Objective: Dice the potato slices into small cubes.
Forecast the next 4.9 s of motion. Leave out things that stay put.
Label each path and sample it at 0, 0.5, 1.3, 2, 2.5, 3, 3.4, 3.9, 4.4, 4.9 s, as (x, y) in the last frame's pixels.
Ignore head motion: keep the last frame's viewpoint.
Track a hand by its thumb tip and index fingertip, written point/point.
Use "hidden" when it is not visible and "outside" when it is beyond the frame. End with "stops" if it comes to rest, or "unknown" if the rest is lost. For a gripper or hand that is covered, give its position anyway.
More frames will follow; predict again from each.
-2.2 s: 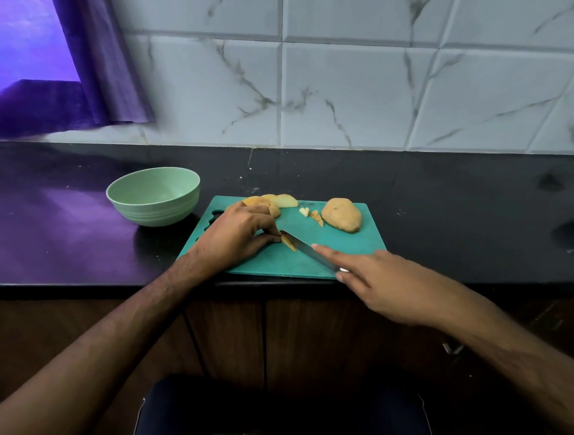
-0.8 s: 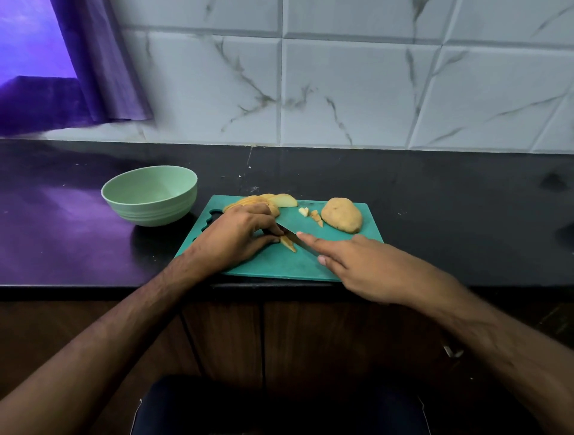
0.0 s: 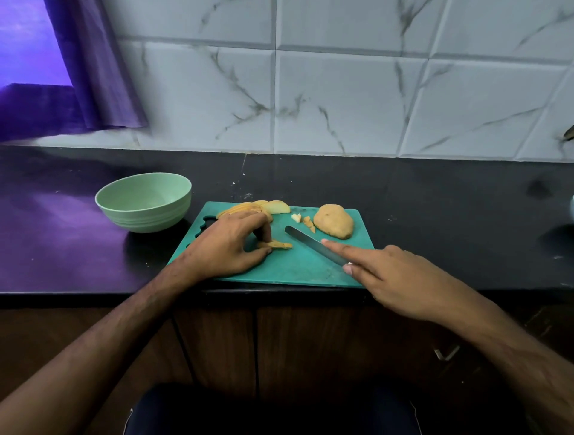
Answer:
black-handled kitchen knife: (325, 250) (316, 254) (315, 258) (309, 248) (293, 254) (292, 261) (294, 256) (286, 253) (276, 258) (294, 276)
thin potato slice with skin: (277, 245) (265, 254) (278, 246) (277, 244) (277, 244) (275, 245) (271, 248) (270, 247) (276, 244) (278, 244)
left hand: (272, 249)/(268, 241) (257, 258)/(256, 252) (265, 252)/(270, 249) (264, 253)/(268, 250) (264, 253)/(269, 250) (265, 253)/(264, 250) (263, 249)/(257, 245) (263, 252)/(255, 251) (264, 251)/(254, 251) (262, 217)/(277, 215)
right hand: (340, 259)/(316, 232) (330, 259)/(307, 235) (329, 266)/(305, 237) (322, 257)/(304, 223) (308, 266)/(290, 235) (309, 277)/(291, 241) (308, 267)/(290, 231) (299, 261)/(281, 230) (290, 270)/(273, 238) (309, 286)/(286, 255)

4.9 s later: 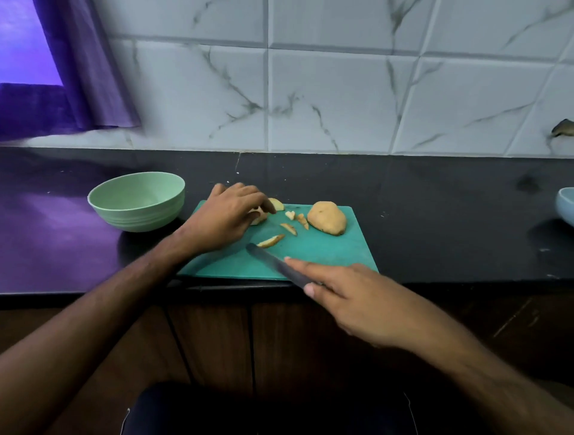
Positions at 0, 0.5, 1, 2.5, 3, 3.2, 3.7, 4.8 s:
black-handled kitchen knife: (287, 271) (287, 265) (321, 243) (294, 252) (300, 241) (292, 245) (275, 249) (270, 250)
thin potato slice with skin: (270, 241) (270, 241) (265, 227) (262, 235) stops
left hand: (256, 215)/(270, 212) (276, 229)/(279, 227) (263, 222)/(263, 217) (259, 238)/(262, 237) (255, 242)/(255, 230) (255, 242)/(256, 237) (253, 242)/(255, 240) (254, 241)/(260, 229)
right hand: (302, 281)/(279, 251) (301, 272)/(280, 243) (330, 249)/(313, 225) (303, 260)/(286, 231) (309, 246)/(289, 219) (300, 251)/(281, 225) (301, 271)/(277, 231) (292, 271)/(272, 238)

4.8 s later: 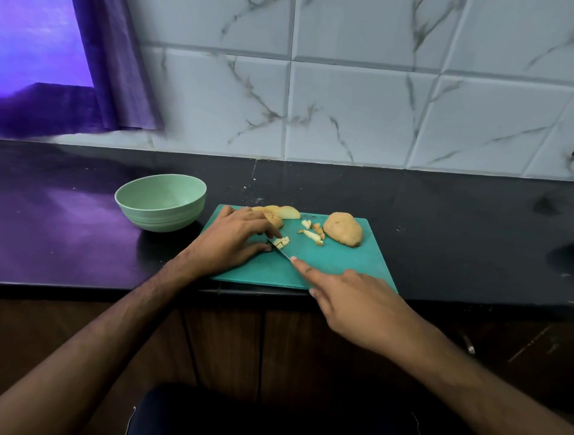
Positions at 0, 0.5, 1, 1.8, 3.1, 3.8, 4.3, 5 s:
black-handled kitchen knife: (289, 257) (302, 258) (295, 259) (319, 261) (322, 255) (328, 250) (279, 262) (350, 248)
left hand: (271, 248)/(277, 236) (274, 247)/(265, 234) (277, 245)/(276, 229) (274, 246)/(270, 234) (274, 243)/(287, 233) (268, 237)/(274, 234) (235, 220)/(254, 220) (254, 230)/(263, 217)
right hand: (311, 280)/(291, 246) (314, 269)/(296, 240) (313, 276)/(295, 240) (332, 269)/(311, 240) (335, 267)/(314, 238) (342, 257)/(323, 225) (301, 284)/(280, 245) (359, 245)/(339, 228)

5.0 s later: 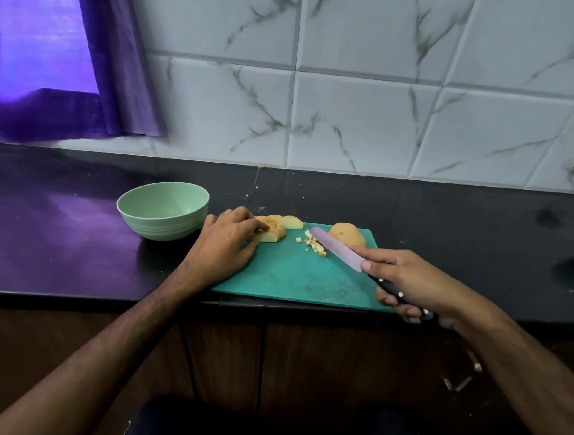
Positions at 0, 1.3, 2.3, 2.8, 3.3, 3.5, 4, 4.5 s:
black-handled kitchen knife: (355, 261) (323, 272) (316, 272) (304, 265) (312, 287) (322, 283) (313, 276) (296, 268)
half-moon potato slice: (266, 236) (274, 252) (287, 262) stops
left hand: (257, 240)/(266, 227) (261, 241)/(273, 244) (278, 262)/(278, 256) (279, 262)/(274, 259) stops
right hand: (364, 258)/(344, 241) (332, 280)/(317, 251) (325, 279)/(307, 249) (315, 266)/(295, 245) (331, 315)/(313, 273) (338, 296)/(318, 262) (320, 283)/(300, 253) (307, 277)/(287, 249)

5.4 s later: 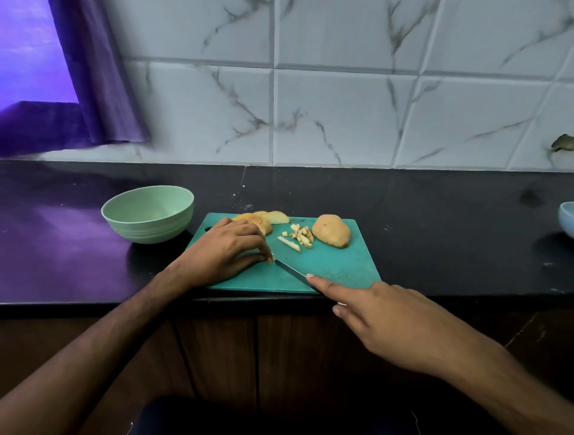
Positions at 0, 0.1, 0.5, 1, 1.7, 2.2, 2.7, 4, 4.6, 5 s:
black-handled kitchen knife: (306, 280) (307, 279) (307, 278) (311, 271) (311, 262) (294, 264) (290, 267) (281, 259) (296, 259) (335, 233)
half-moon potato slice: (270, 258) (269, 256) (265, 252) (266, 250) (264, 248) (266, 250) (263, 250) (262, 251) (265, 250) hidden
left hand: (265, 256)/(269, 255) (263, 252)/(265, 250) (244, 240)/(259, 232) (263, 250)/(265, 244) (254, 249)/(264, 243) (258, 251)/(264, 247) (254, 251)/(265, 248) (249, 243)/(245, 242) (255, 250)/(256, 235) (268, 251)/(282, 246)
right hand: (327, 298)/(299, 263) (328, 299)/(300, 265) (327, 294)/(298, 263) (323, 280)/(301, 250) (320, 270)/(301, 243) (303, 274)/(287, 245) (299, 277)/(283, 246) (291, 267)/(272, 238) (309, 269)/(288, 238) (342, 233)/(326, 203)

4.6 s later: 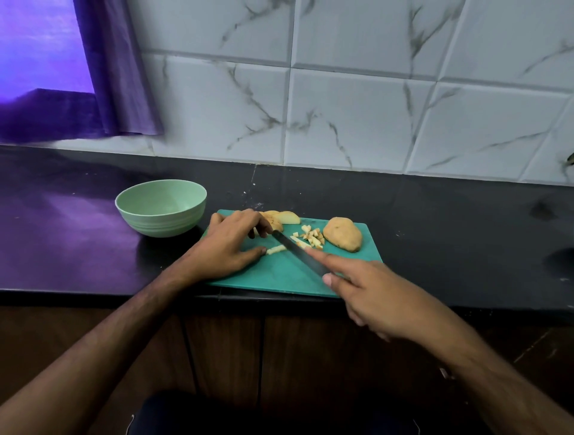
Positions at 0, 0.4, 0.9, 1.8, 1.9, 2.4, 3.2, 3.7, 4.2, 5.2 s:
black-handled kitchen knife: (310, 261) (350, 236) (349, 222) (345, 224) (344, 225) (327, 262) (329, 268) (318, 273) (317, 269) (315, 275)
pale potato strip: (300, 242) (300, 242) (300, 242) (288, 251) (292, 251) (284, 258) (281, 258) stops
left hand: (266, 249)/(268, 234) (280, 251)/(294, 247) (281, 233)/(286, 229) (292, 239)/(292, 236) (294, 242)/(295, 238) (274, 259)/(276, 254) (265, 263)/(280, 259) stops
right hand: (323, 272)/(302, 239) (357, 237)/(342, 206) (355, 223)/(349, 196) (349, 226)/(344, 198) (348, 226)/(343, 198) (334, 265)/(315, 236) (338, 276)/(317, 249) (332, 285)/(313, 252) (329, 279)/(308, 249) (330, 284)/(307, 253)

